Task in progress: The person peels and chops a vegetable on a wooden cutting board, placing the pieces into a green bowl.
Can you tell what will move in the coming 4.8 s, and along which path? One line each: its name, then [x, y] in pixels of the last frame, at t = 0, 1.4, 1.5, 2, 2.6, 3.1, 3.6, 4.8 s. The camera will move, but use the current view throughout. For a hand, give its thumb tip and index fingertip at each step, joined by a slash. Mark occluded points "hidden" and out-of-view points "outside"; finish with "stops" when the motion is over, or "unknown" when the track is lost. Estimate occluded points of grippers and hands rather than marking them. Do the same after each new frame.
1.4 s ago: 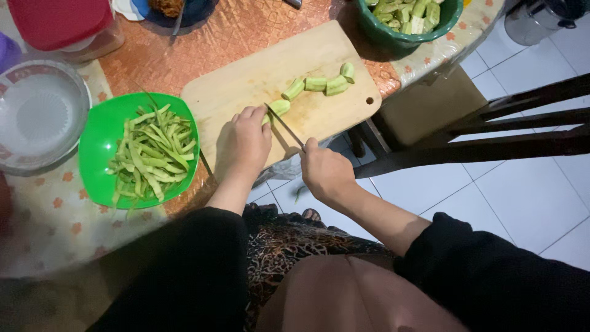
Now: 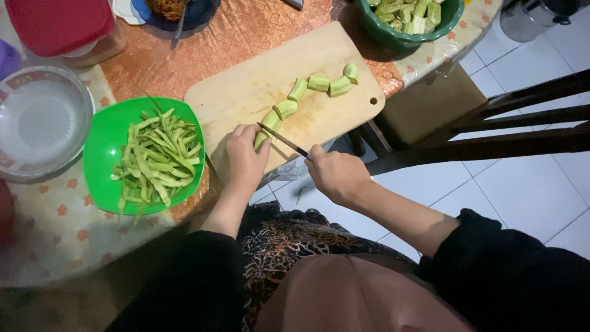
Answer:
white-handled kitchen knife: [295, 148] [288, 160] [287, 161] [278, 161] [306, 141] [322, 124] [248, 76] [229, 67]
bunch of peeled green vegetable chunks: [285, 109] [285, 109] [285, 109] [285, 109] [285, 109] [285, 109] [285, 109] [269, 103]
peeled green vegetable tip section: [261, 139] [255, 147] [254, 147] [251, 150] [247, 134] [253, 128] [241, 129] [254, 120]
left hand: [268, 140]/[259, 129] [257, 157]/[248, 143] [256, 156]/[249, 144] [254, 153]/[248, 141] [249, 138]/[242, 125] [250, 135]/[236, 117] [229, 138]/[220, 123] [255, 135]/[252, 112]
right hand: [307, 163]/[322, 162] [302, 174]/[314, 170] [300, 174]/[313, 172] [302, 178]/[303, 171] [312, 155]/[326, 159] [330, 136]/[335, 135] [272, 85]/[267, 76] [276, 125]/[261, 98]

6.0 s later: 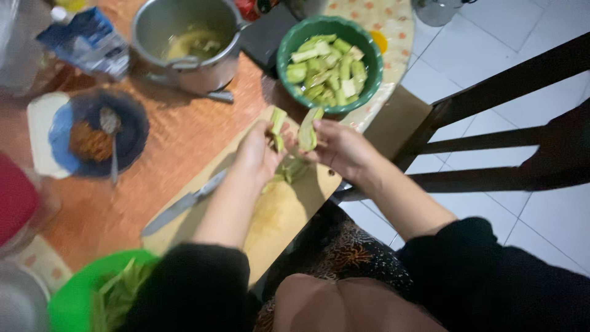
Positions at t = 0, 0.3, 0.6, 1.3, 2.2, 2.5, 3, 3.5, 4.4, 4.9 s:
peeled green vegetable chunk: [295, 171] [295, 171] [295, 171] [314, 163] [322, 158] [323, 157] [334, 142] [378, 65] hidden hidden
peeled green vegetable chunk: [288, 179] [288, 179] [288, 179] [298, 165] [295, 167] [297, 166] [299, 152] [351, 62] hidden hidden
bunch of peeled green vegetable chunks: [309, 130] [326, 103] hidden hidden hidden hidden hidden hidden hidden hidden
peeled green vegetable tip section: [277, 128] [296, 100] [296, 88] hidden hidden hidden hidden hidden hidden hidden
left hand: [268, 120]/[281, 121] [287, 82]/[292, 82] [282, 78]/[288, 75] [289, 175]/[296, 157] [294, 186]/[292, 159] [297, 182]/[293, 163] [302, 161]/[290, 150] [339, 86]/[335, 61] [362, 92]/[353, 69] [353, 67]/[338, 43]
right hand: [316, 122]/[303, 126] [335, 94]/[327, 98] [353, 93]/[351, 86] [313, 186]/[302, 149] [314, 174]/[322, 152] [314, 174]/[325, 155] [323, 160]/[334, 144] [369, 86]/[379, 58] [363, 78]/[357, 58] [361, 62]/[362, 45]

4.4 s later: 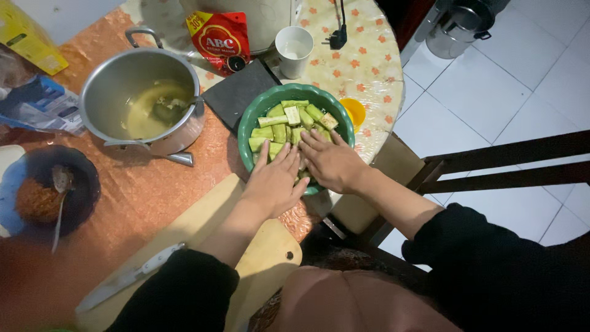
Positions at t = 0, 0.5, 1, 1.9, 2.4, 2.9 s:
left hand: [306, 180]/[297, 152] [299, 147]/[283, 120] [296, 140]/[282, 115] [301, 194]/[280, 175] [296, 196]/[289, 183] [297, 196]/[264, 158]
right hand: [308, 162]/[301, 139] [306, 141]/[307, 120] [307, 138]/[303, 116] [305, 189]/[315, 175] [307, 194]/[310, 186] [304, 204]/[316, 168]

